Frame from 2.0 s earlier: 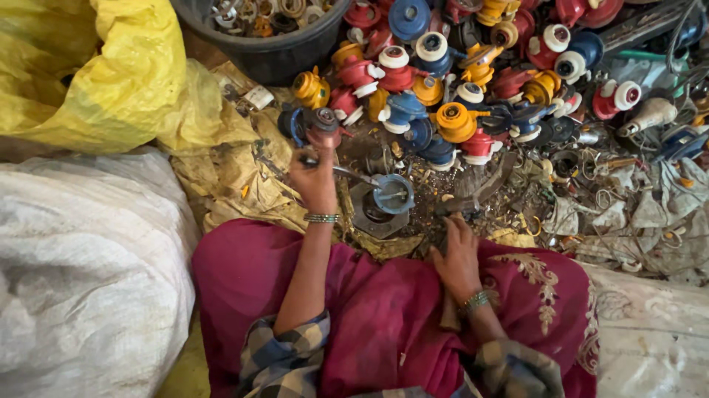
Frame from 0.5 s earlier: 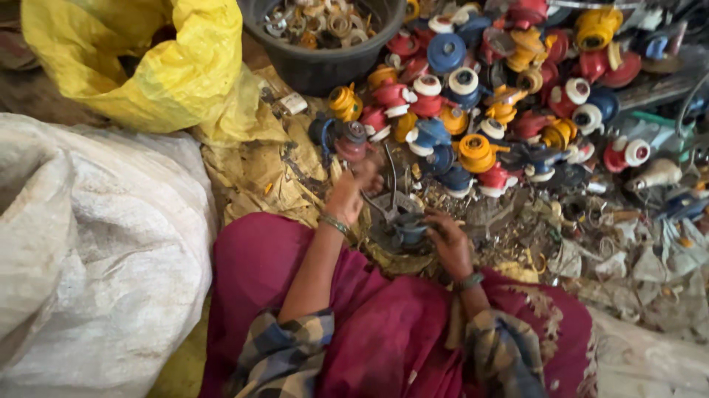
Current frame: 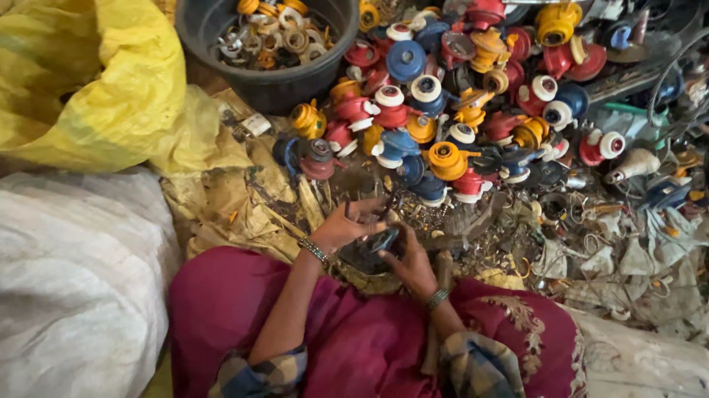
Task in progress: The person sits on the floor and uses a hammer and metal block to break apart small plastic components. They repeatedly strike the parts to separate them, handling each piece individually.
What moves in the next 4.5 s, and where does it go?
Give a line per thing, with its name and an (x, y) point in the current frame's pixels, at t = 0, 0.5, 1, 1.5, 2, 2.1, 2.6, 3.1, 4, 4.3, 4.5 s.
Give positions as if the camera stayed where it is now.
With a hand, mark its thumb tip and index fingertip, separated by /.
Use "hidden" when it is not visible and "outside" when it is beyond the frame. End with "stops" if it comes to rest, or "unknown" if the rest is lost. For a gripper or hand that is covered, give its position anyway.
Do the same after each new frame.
blue gas regulator body: (382, 240) (380, 236) (376, 238) (370, 242) (371, 243) (370, 243) (397, 231) (377, 242) (385, 242) (383, 242) (377, 243)
metal pincers: (374, 210) (374, 207) (347, 194) (363, 208) (368, 207) (364, 208) (354, 211) (354, 211) (364, 209) (356, 218) (353, 218)
left hand: (384, 227)/(389, 201) (376, 210)/(379, 203) (348, 188)/(356, 187) (365, 203)/(373, 199) (362, 199)/(372, 197) (353, 194)/(363, 192) (326, 178)/(337, 176) (327, 178)/(334, 175) (353, 196)/(361, 191) (334, 194)/(346, 197) (336, 196)/(340, 209)
right hand: (382, 251)/(396, 221) (381, 247)/(400, 216) (399, 237)/(397, 231) (367, 265)/(393, 212) (375, 260)/(398, 214) (380, 255)/(398, 214) (412, 233)/(400, 220) (400, 243)/(396, 227) (399, 238)/(399, 230) (389, 242)/(397, 226) (380, 246)/(386, 229)

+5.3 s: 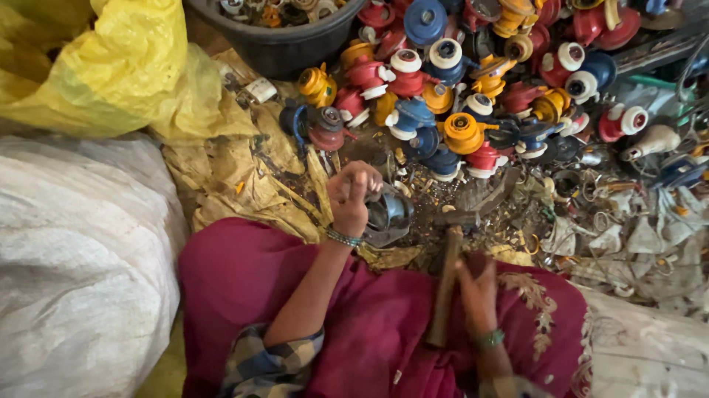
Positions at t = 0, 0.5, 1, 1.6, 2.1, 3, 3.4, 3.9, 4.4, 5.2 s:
blue gas regulator body: (389, 210) (382, 216) (382, 214) (374, 211) (372, 212) (371, 216) (371, 216) (372, 221) stops
metal pincers: (361, 192) (359, 195) (360, 196) (348, 190) (340, 193) (339, 195) (339, 191) (343, 193) (339, 197) (341, 199)
wooden-handled hammer: (448, 272) (449, 263) (456, 257) (593, 296) (509, 217) (593, 277) (472, 238) (439, 247) (602, 317) (626, 302)
left hand: (363, 175)/(371, 183) (371, 176)/(373, 182) (374, 176)/(375, 188) (347, 168)/(352, 177) (321, 161)/(331, 177) (323, 163)/(326, 171) (323, 164)/(327, 169) (334, 164)/(338, 168) (321, 163)/(321, 166) (321, 165)/(320, 172)
right hand: (457, 260)/(470, 248) (435, 266)/(439, 265) (443, 270)/(452, 263) (571, 284)/(578, 264) (486, 246)/(485, 246) (542, 274)/(538, 263) (459, 250)/(454, 258) (444, 272)/(451, 268) (594, 285)/(583, 271) (506, 278)/(504, 269)

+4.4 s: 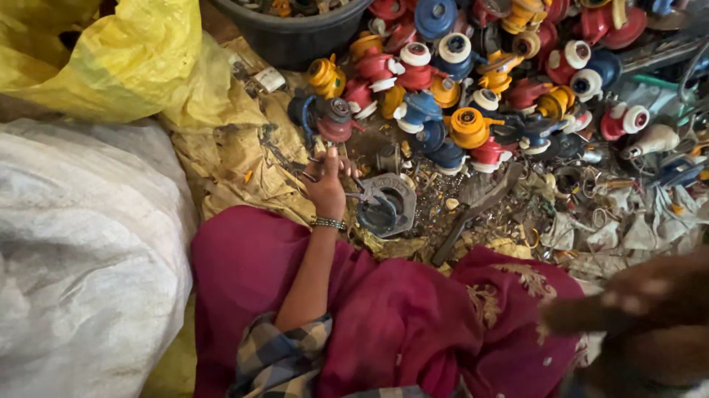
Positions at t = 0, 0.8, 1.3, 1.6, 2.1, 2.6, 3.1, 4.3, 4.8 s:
blue gas regulator body: (378, 213) (377, 217) (373, 211) (378, 213) (375, 214) (387, 203) (390, 206) (373, 215) (376, 219)
metal pincers: (350, 188) (352, 190) (342, 184) (345, 185) (344, 187) (355, 182) (370, 181) (347, 188) (347, 189)
wooden-handled hammer: (615, 307) (637, 292) (581, 212) (613, 279) (459, 255) (473, 259) (558, 242) (561, 230) (449, 254)
left hand: (334, 154)/(333, 156) (333, 155)/(332, 162) (315, 148)/(316, 156) (324, 149)/(323, 159) (304, 146)/(316, 156) (311, 146)/(331, 157) (364, 142)/(367, 159) (334, 141)/(337, 158) (324, 139)/(329, 147)
right hand: (606, 278)/(593, 265) (518, 270)/(514, 262) (533, 254)/(518, 256) (513, 265)/(500, 259) (456, 254)/(448, 259) (456, 260)/(457, 262) (501, 262)/(500, 253) (528, 274)/(511, 281) (440, 253)/(443, 250)

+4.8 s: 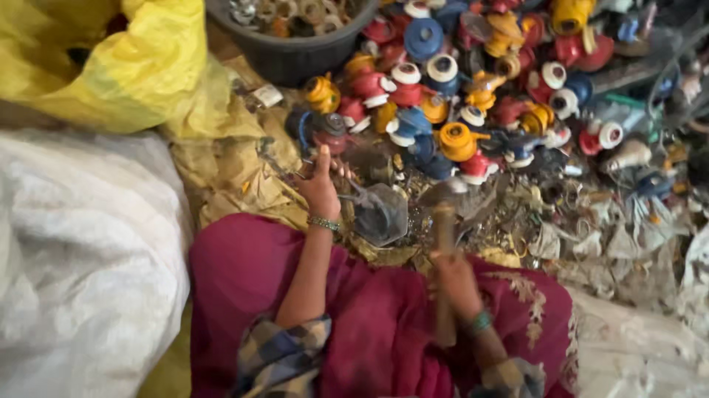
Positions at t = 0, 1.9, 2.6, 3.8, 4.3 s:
blue gas regulator body: (374, 217) (337, 192) (404, 207) (446, 203) (411, 218)
metal pincers: (346, 188) (312, 167) (371, 178) (335, 183) hidden
left hand: (323, 140)/(328, 147) (291, 128)/(297, 142) (339, 144)/(360, 143) (288, 188)/(303, 171) (350, 201)/(334, 194)
right hand: (437, 251)/(440, 248) (451, 88)/(456, 60) (424, 211)/(405, 199) (466, 210)/(444, 192) (433, 214)/(414, 204)

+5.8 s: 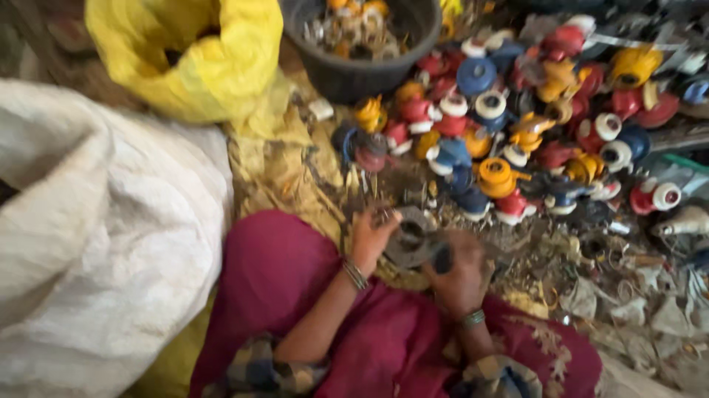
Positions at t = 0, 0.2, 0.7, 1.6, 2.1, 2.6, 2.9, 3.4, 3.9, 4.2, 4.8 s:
blue gas regulator body: (441, 256) (449, 257) (436, 256) (457, 250) (453, 252) (443, 239) (442, 239) (428, 229) stops
small round metal fitting: (381, 217) (392, 231) hidden hidden hidden hidden hidden hidden hidden hidden hidden
left hand: (396, 216)/(391, 206) (407, 233)/(399, 214) (430, 129)/(424, 101) (422, 217)/(423, 204) (453, 254)/(461, 230) (438, 223)/(443, 214) (427, 208)/(442, 219) (415, 207)/(421, 219) (410, 205)/(422, 220) (430, 219)/(428, 216) (424, 212)/(427, 220)
right hand: (424, 266)/(448, 234) (430, 261)/(461, 233) (424, 270)/(446, 236) (446, 258)/(466, 233) (474, 254)/(452, 243) (468, 250)/(449, 238) (452, 252)/(448, 250) (445, 254)/(443, 252) (433, 256)/(442, 241) (451, 253)/(450, 250) (443, 254)/(449, 246)

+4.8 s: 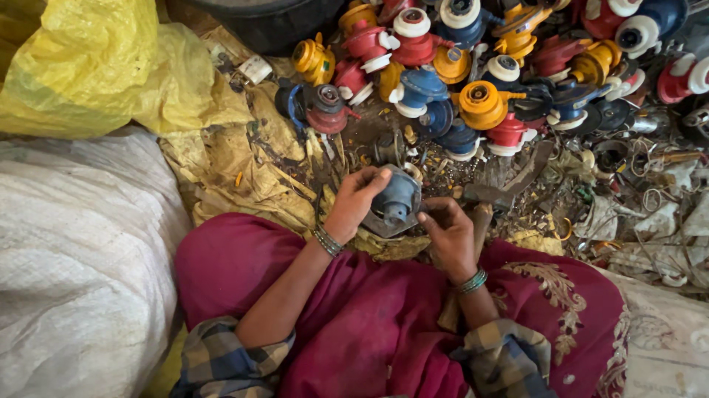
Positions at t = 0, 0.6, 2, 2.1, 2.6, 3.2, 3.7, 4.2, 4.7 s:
blue gas regulator body: (394, 197) (401, 205) (390, 204) (389, 204) (387, 209) (364, 187) (364, 197) (362, 190) (368, 186)
wooden-handled hammer: (472, 245) (472, 245) (472, 245) (472, 245) (472, 245) (480, 248) (477, 256) (399, 243) (402, 233)
left hand: (386, 174)/(393, 181) (394, 186)/(391, 193) (382, 172)/(390, 183) (382, 170)/(387, 185) (384, 171)/(379, 186) (350, 155)/(348, 170) (346, 152)/(344, 171) (342, 152)/(347, 169) (338, 142)/(349, 166)
right hand: (419, 216)/(424, 205) (440, 203)/(417, 230) (415, 219)/(417, 227) (416, 218)/(412, 237) (414, 220)/(403, 244) (463, 233)/(492, 213) (467, 238)/(465, 239) (396, 258)/(415, 243) (404, 248)/(417, 224)

